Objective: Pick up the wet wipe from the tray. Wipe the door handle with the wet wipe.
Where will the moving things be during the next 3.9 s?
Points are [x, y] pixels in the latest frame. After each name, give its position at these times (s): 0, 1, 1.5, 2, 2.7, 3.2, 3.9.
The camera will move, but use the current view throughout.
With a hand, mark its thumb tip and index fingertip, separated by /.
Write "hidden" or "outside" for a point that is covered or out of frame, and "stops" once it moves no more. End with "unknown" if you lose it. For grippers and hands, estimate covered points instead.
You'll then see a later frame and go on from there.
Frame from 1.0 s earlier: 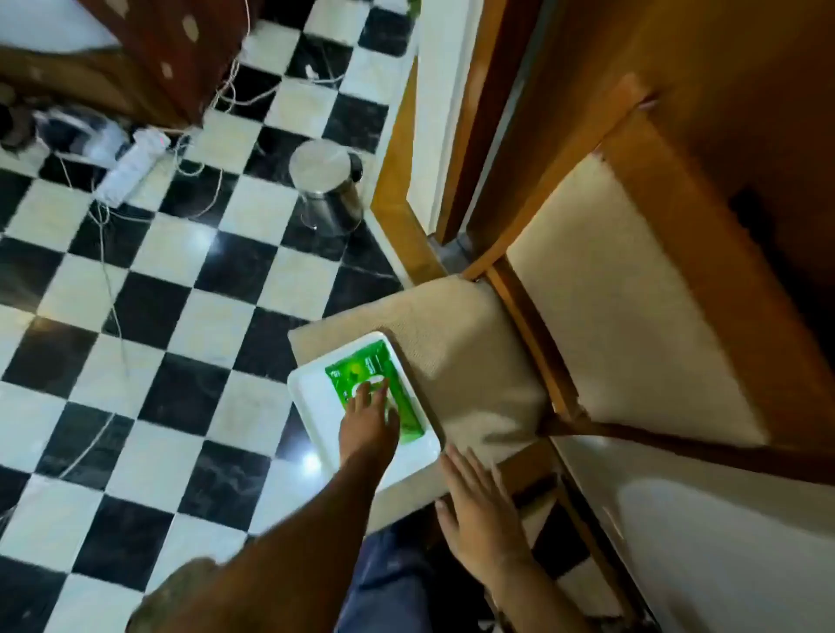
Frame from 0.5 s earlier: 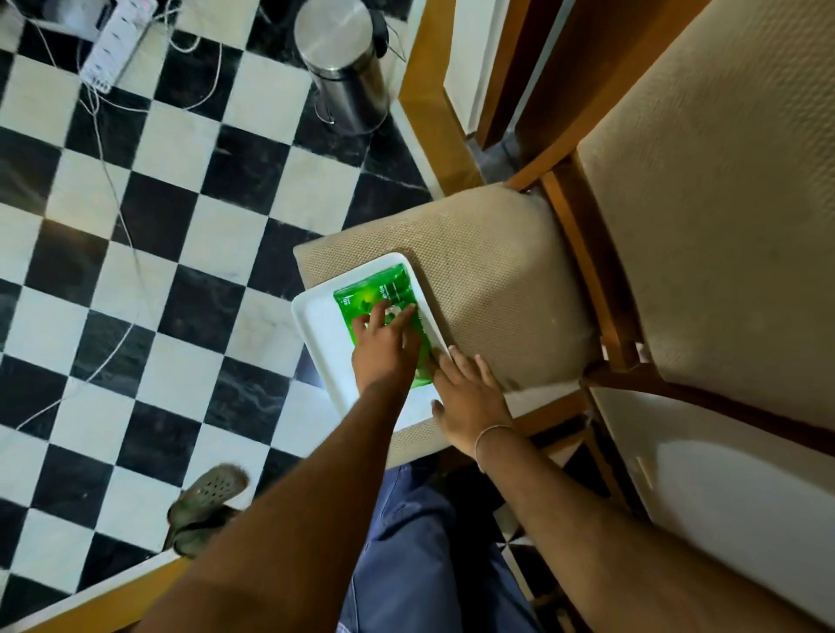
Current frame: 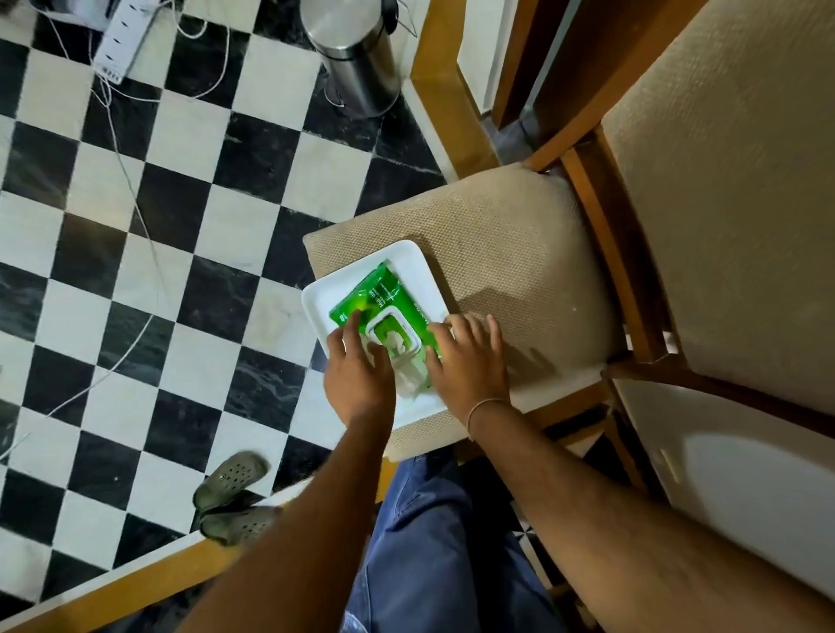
green wet wipe packet: [389, 333] [409, 357] hidden hidden hidden hidden hidden
white wet wipe: hidden [675, 390] outside hidden hidden hidden hidden
left hand: [374, 348]/[359, 316] [549, 413]/[561, 348] outside unknown
right hand: [432, 347]/[434, 334] [647, 438]/[665, 444] outside unknown

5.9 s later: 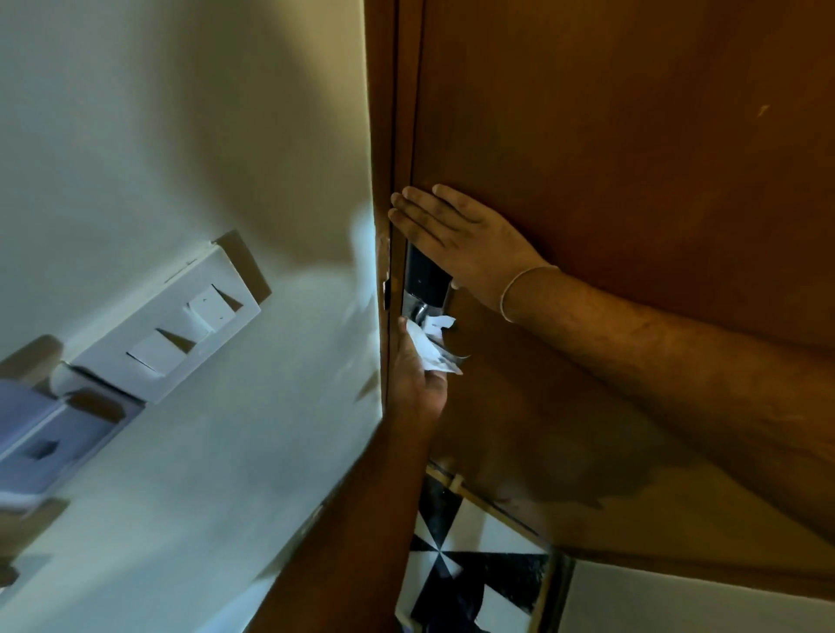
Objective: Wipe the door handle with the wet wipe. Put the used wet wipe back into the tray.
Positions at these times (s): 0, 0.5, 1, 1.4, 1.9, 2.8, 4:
white wet wipe: [433, 345] [429, 341] [455, 363] [500, 367] [493, 400] [259, 497] outside
left hand: [407, 318]/[416, 323] [405, 319]/[415, 320] [429, 345]/[441, 348] [483, 366]/[485, 363] [499, 391]/[481, 382] [263, 509]/[269, 485] outside

